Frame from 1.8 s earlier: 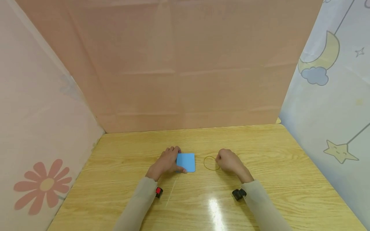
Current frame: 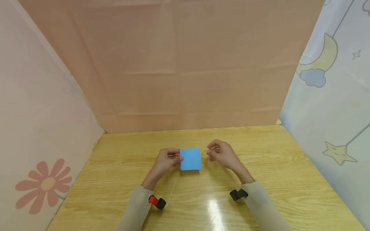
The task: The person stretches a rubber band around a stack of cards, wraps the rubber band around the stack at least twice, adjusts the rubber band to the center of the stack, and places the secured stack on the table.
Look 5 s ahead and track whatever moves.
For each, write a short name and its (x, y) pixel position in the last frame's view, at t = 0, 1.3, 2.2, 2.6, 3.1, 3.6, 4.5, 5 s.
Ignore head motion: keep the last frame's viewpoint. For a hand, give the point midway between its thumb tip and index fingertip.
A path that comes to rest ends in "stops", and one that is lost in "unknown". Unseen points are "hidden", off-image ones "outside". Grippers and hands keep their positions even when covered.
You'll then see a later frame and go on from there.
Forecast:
stack of blue cards: (191, 159) (191, 159) (186, 152) (183, 149) (181, 146) (177, 144) (177, 143) (178, 141)
yellow rubber band: (206, 154) (199, 152) (194, 148) (192, 149) (189, 146) (186, 144) (184, 143) (184, 139)
left hand: (185, 157) (186, 157) (179, 152) (176, 150) (173, 147) (170, 144) stops
right hand: (211, 152) (203, 151) (200, 156) (200, 156) (197, 162) (195, 166) (190, 171) (189, 154)

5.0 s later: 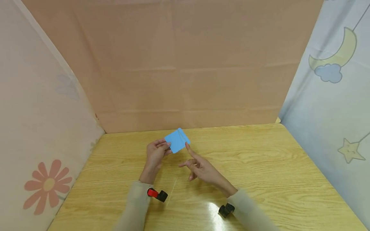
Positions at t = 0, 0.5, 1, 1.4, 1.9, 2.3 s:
stack of blue cards: (177, 141) (178, 141) (185, 148) (185, 150) (186, 153) (187, 156)
yellow rubber band: (184, 139) (186, 139) (191, 146) (192, 149) (191, 151) (194, 155)
left hand: (171, 143) (171, 143) (178, 149) (178, 150) (178, 153) (181, 156)
right hand: (188, 154) (195, 150) (199, 155) (198, 157) (198, 154) (199, 151)

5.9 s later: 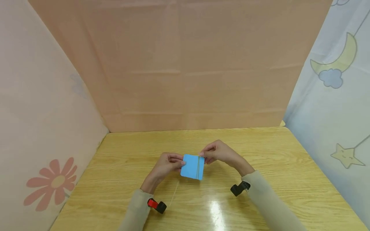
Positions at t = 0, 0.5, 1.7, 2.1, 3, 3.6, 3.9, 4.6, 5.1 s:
stack of blue cards: (193, 167) (192, 168) (193, 167) (194, 170) (195, 175) (195, 173) (194, 168) (195, 160) (196, 160)
yellow rubber band: (198, 167) (197, 169) (198, 168) (199, 171) (198, 176) (198, 175) (197, 168) (198, 160) (199, 159)
right hand: (203, 157) (201, 161) (201, 160) (201, 163) (200, 168) (199, 165) (202, 159) (208, 157) (208, 157)

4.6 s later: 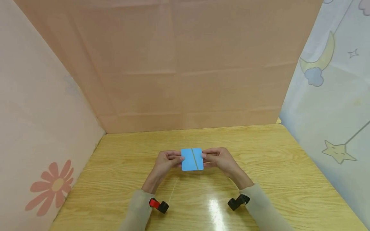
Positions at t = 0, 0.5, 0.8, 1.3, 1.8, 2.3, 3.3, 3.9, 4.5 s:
stack of blue cards: (193, 159) (193, 159) (194, 159) (199, 154) (201, 148) (201, 148) (204, 148) stops
yellow rubber band: (195, 159) (196, 159) (196, 159) (201, 154) (204, 148) stops
left hand: (186, 159) (186, 159) (187, 159) (193, 157) (213, 165) (213, 161) (210, 161) stops
right hand: (204, 156) (204, 156) (205, 155) (210, 151) (214, 146) (214, 146) (216, 147) stops

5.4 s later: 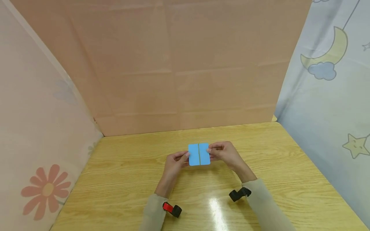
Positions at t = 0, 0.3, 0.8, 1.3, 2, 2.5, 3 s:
stack of blue cards: (199, 155) (199, 156) (196, 159) (193, 157) stops
yellow rubber band: (199, 155) (199, 156) (196, 159) (194, 157) stops
right hand: (211, 151) (210, 153) (207, 156) (203, 154) stops

